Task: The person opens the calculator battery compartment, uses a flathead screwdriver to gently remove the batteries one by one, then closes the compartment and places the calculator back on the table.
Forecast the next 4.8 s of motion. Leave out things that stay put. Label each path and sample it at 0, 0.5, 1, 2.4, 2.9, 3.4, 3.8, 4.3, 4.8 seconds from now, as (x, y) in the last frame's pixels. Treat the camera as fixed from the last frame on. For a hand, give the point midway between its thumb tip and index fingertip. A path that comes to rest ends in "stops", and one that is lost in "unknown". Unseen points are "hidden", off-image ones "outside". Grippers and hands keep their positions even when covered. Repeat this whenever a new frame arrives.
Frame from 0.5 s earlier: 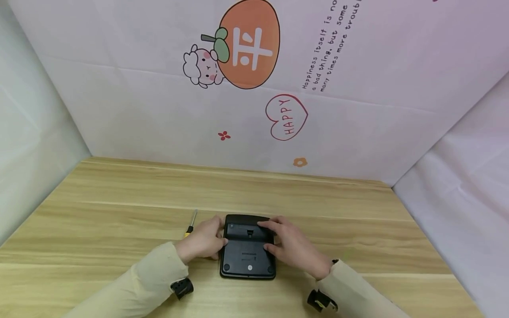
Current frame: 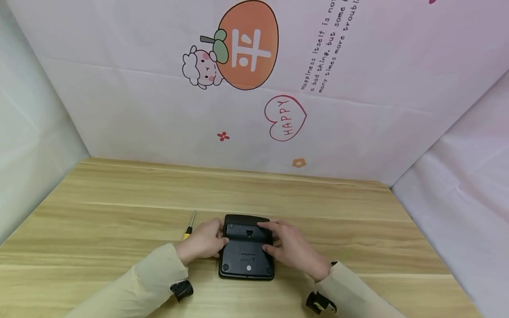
black desktop calculator: (247, 247) (249, 245) (252, 244) (246, 240) (243, 236) (246, 233) (249, 230) (249, 232) (247, 235)
left hand: (232, 235) (233, 224) (233, 224) (248, 226) unknown
right hand: (266, 236) (262, 231) (263, 229) (257, 224) (255, 223) (257, 222) (258, 220) (262, 214) (262, 216)

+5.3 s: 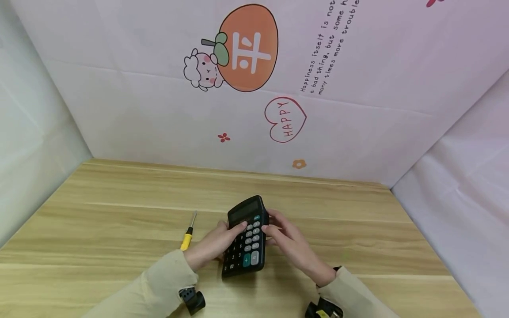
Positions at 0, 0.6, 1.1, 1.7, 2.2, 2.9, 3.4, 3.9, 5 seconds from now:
left hand: (245, 227) (241, 227) (234, 228) (230, 230) stops
right hand: (267, 218) (271, 220) (275, 222) (274, 224) (271, 228) (271, 231) stops

